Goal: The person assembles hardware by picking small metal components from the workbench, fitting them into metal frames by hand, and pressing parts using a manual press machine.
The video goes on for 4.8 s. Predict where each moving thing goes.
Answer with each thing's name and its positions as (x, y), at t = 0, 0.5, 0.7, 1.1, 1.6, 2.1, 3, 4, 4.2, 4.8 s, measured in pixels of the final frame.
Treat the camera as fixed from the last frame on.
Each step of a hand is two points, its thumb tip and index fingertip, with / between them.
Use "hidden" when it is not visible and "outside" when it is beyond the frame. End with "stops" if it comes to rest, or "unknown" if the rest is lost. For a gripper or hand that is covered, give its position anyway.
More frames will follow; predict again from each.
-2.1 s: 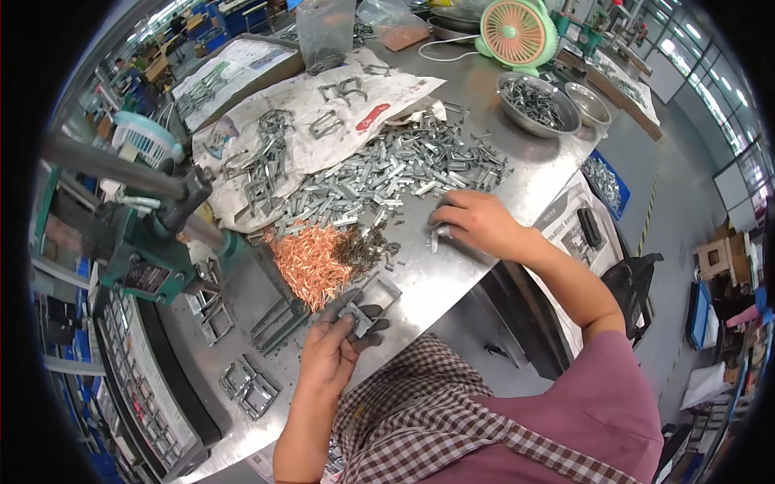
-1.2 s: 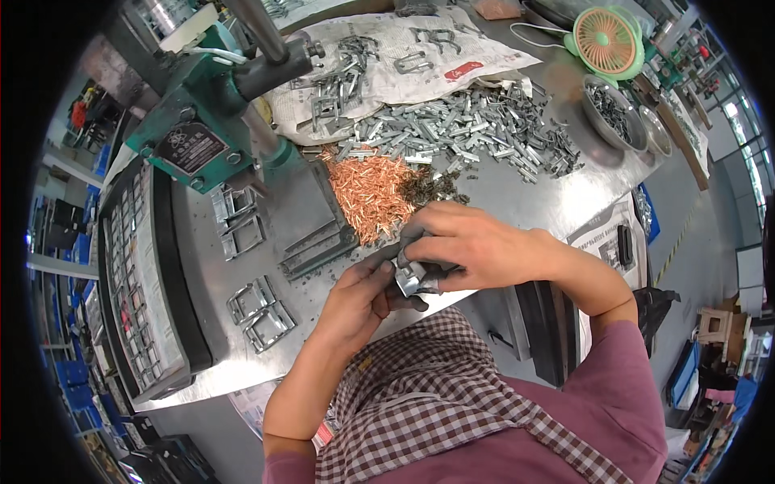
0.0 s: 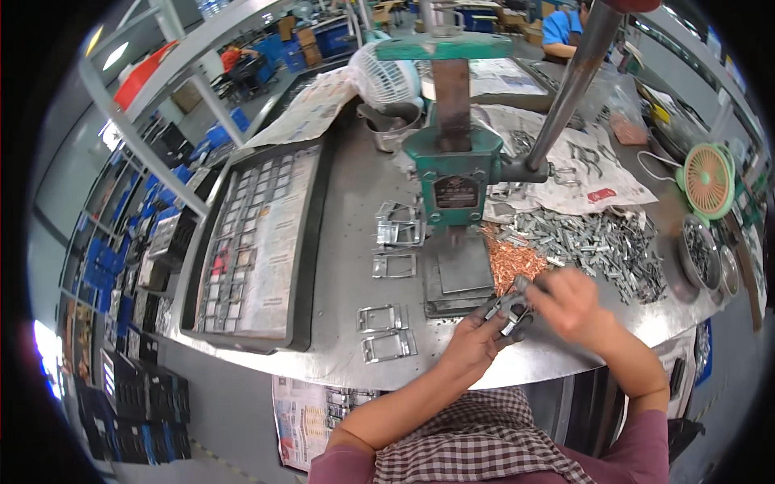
silver buckle frame: (511, 315) (490, 335) (488, 326) (482, 331) (482, 388) (472, 340) (462, 334) (445, 332) (444, 333) (453, 320)
left hand: (503, 310)/(510, 301) (497, 333)/(500, 316) (495, 325)/(488, 289) (484, 334)/(477, 294) (462, 360)/(480, 327) (485, 330)/(484, 333) (464, 318)/(468, 293) (453, 320)/(446, 284) (455, 321)/(448, 286) (461, 314)/(449, 275)
right hand: (540, 304)/(530, 282) (499, 358)/(488, 313) (499, 355)/(492, 314) (498, 355)/(486, 318) (497, 404)/(473, 362) (522, 290)/(519, 264) (498, 346)/(492, 332) (479, 344)/(474, 328) (476, 345)/(472, 328) (484, 329)/(481, 315)

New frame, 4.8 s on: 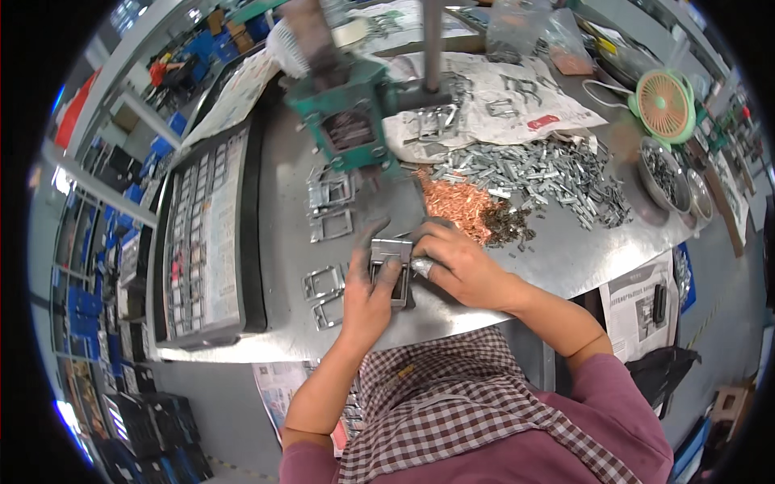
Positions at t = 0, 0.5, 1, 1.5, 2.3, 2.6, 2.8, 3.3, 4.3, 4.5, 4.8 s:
silver buckle frame: (390, 269) (391, 240) (391, 217) (384, 211) (374, 201) (378, 205) (378, 205) (338, 237) (412, 281) (435, 292) (437, 292)
press lever with red knob: (432, 42) (432, 42) (432, 42) (432, 42) outside (474, 127) (458, 179) outside stops
left hand: (396, 260)/(377, 222) (384, 216)/(412, 180) (403, 226)/(384, 204) (398, 226)/(384, 212) (386, 207)/(371, 193) (382, 207)/(366, 193) (391, 211)/(370, 189) (317, 225)/(331, 217) (408, 250)/(413, 254) (445, 273)/(438, 269) (441, 307)/(418, 275)
right hand: (425, 273)/(418, 258) (475, 231)/(475, 220) (417, 207)/(407, 193) (406, 217)/(395, 211) outside outside/(297, 21) (451, 352)/(450, 332) (573, 130)/(572, 115) (570, 248)/(572, 233) (553, 253)/(553, 241) (469, 302)/(456, 284)

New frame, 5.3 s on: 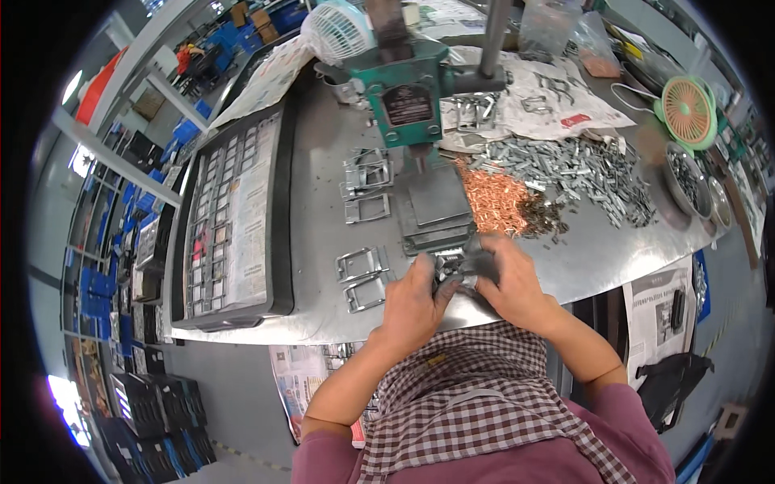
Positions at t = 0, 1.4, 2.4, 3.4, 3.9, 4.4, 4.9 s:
silver buckle frame: (449, 266) (401, 261) (352, 243) stops
silver buckle frame: (367, 208) hidden (509, 269) (505, 249) (529, 266) (519, 291) (494, 270)
small silver metal plate: hidden hidden hidden (584, 217) (559, 238) hidden hidden
left hand: (458, 280)/(433, 266) (392, 244)/(395, 241) (492, 262)/(503, 250) (480, 250)/(487, 246) (500, 253)/(515, 253) (505, 271)/(512, 266) (487, 281)/(488, 262)
right hand: (477, 275)/(474, 243) (539, 197)/(532, 186) (522, 275)/(511, 252) (601, 227)/(599, 206) (571, 255)/(564, 221) (538, 297)/(525, 265) (470, 139)/(467, 127)

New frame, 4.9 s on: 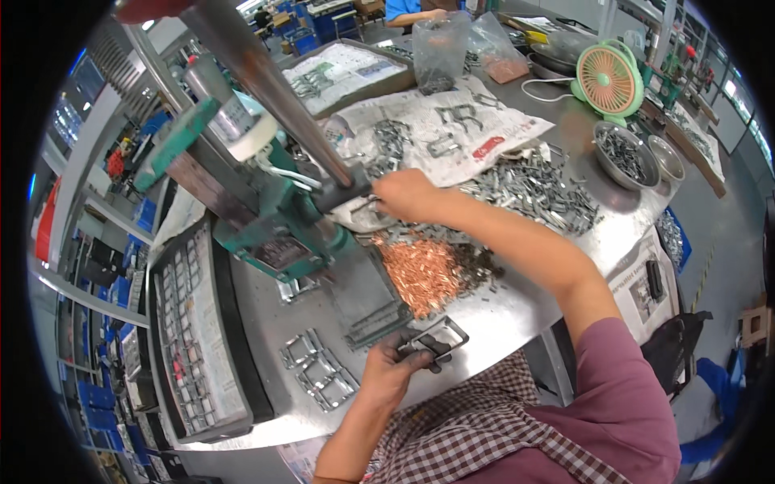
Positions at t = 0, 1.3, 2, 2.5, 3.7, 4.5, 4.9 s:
silver buckle frame: (434, 342) (425, 324) (409, 349) (394, 349) (362, 344) (377, 350) (365, 307)
left hand: (430, 354)/(427, 335) (413, 333)/(419, 314) (419, 351)/(403, 318) (404, 358)/(375, 323) (357, 326)/(353, 300) (364, 338)/(355, 308) (360, 311)/(357, 268)
right hand: (383, 208)/(378, 196) (457, 187)/(449, 173) (437, 367)/(406, 336) (424, 362)/(389, 342) (434, 264)/(422, 249) (396, 345)/(396, 335) (431, 256)/(423, 238)

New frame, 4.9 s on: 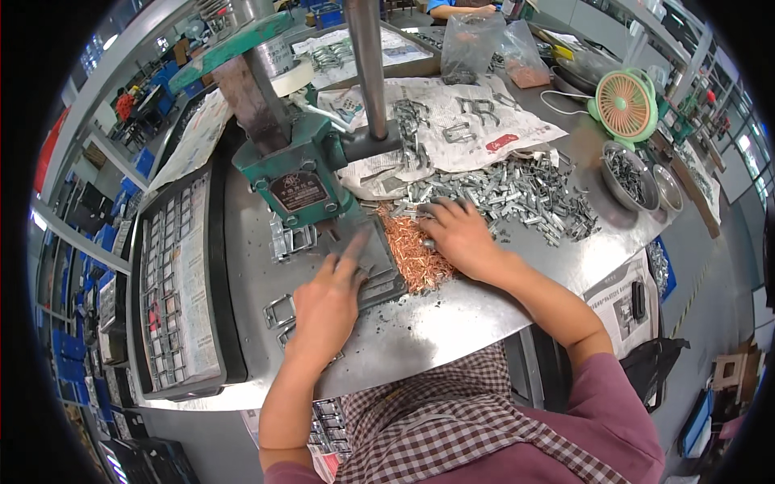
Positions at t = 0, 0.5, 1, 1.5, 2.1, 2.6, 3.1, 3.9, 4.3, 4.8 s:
silver buckle frame: (361, 276) (370, 265) (363, 262) (356, 266) (342, 253) (350, 245) (326, 259) (311, 320) (366, 339) (392, 330)
press lever with red knob: (369, 67) (369, 67) (369, 67) (369, 67) (369, 67) (408, 86) (286, 132) (380, 77) stops
left hand: (355, 280)/(360, 235) (360, 281)/(368, 242) (374, 271)/(349, 257) (362, 273)/(345, 259) (351, 262)/(334, 245) (358, 253)/(340, 241) (338, 268)/(323, 243) (286, 304)/(323, 286) (360, 309)/(368, 307) (402, 318)/(401, 315)
right hand: (431, 237)/(427, 218) (438, 245)/(420, 236) (378, 249)/(363, 240) (368, 264)/(364, 253) (428, 209)/(413, 157) unknown

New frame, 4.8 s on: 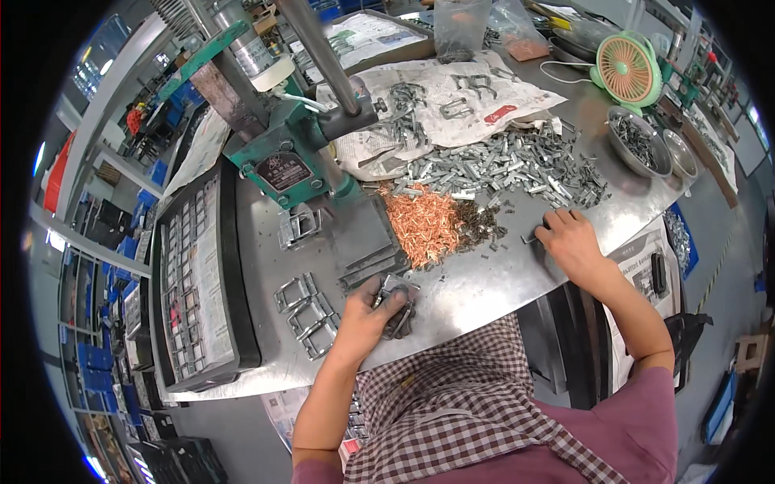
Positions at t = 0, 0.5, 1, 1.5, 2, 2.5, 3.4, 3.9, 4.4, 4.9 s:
silver buckle frame: (295, 292) (295, 292) (295, 292) (295, 292) (295, 292) (302, 309) hidden hidden hidden hidden
silver buckle frame: (396, 305) (385, 305) (376, 304) (362, 310) (277, 252) (285, 291) hidden hidden hidden hidden
assembled silver buckle: (309, 315) (309, 315) (309, 315) (309, 315) (309, 315) (315, 331) hidden hidden hidden hidden
assembled silver buckle: (322, 339) (322, 339) (322, 339) (322, 339) (322, 339) (314, 365) hidden hidden hidden hidden
left hand: (404, 292)/(406, 290) (398, 323)/(366, 298) (387, 314)/(359, 303) (362, 319)/(343, 316) (282, 245)/(270, 243) (325, 350)/(301, 319) (362, 458)/(355, 444) (199, 361)/(188, 318) (189, 320)/(180, 291) (241, 277)/(223, 233)
right hand: (549, 243)/(549, 235) (418, 312)/(399, 297) (401, 310)/(386, 301) (383, 310)/(365, 284) (385, 293)/(365, 268) (410, 278)/(392, 273) (427, 240)/(413, 234) (477, 209)/(467, 197) (509, 193)/(505, 176) (449, 205)/(450, 186)

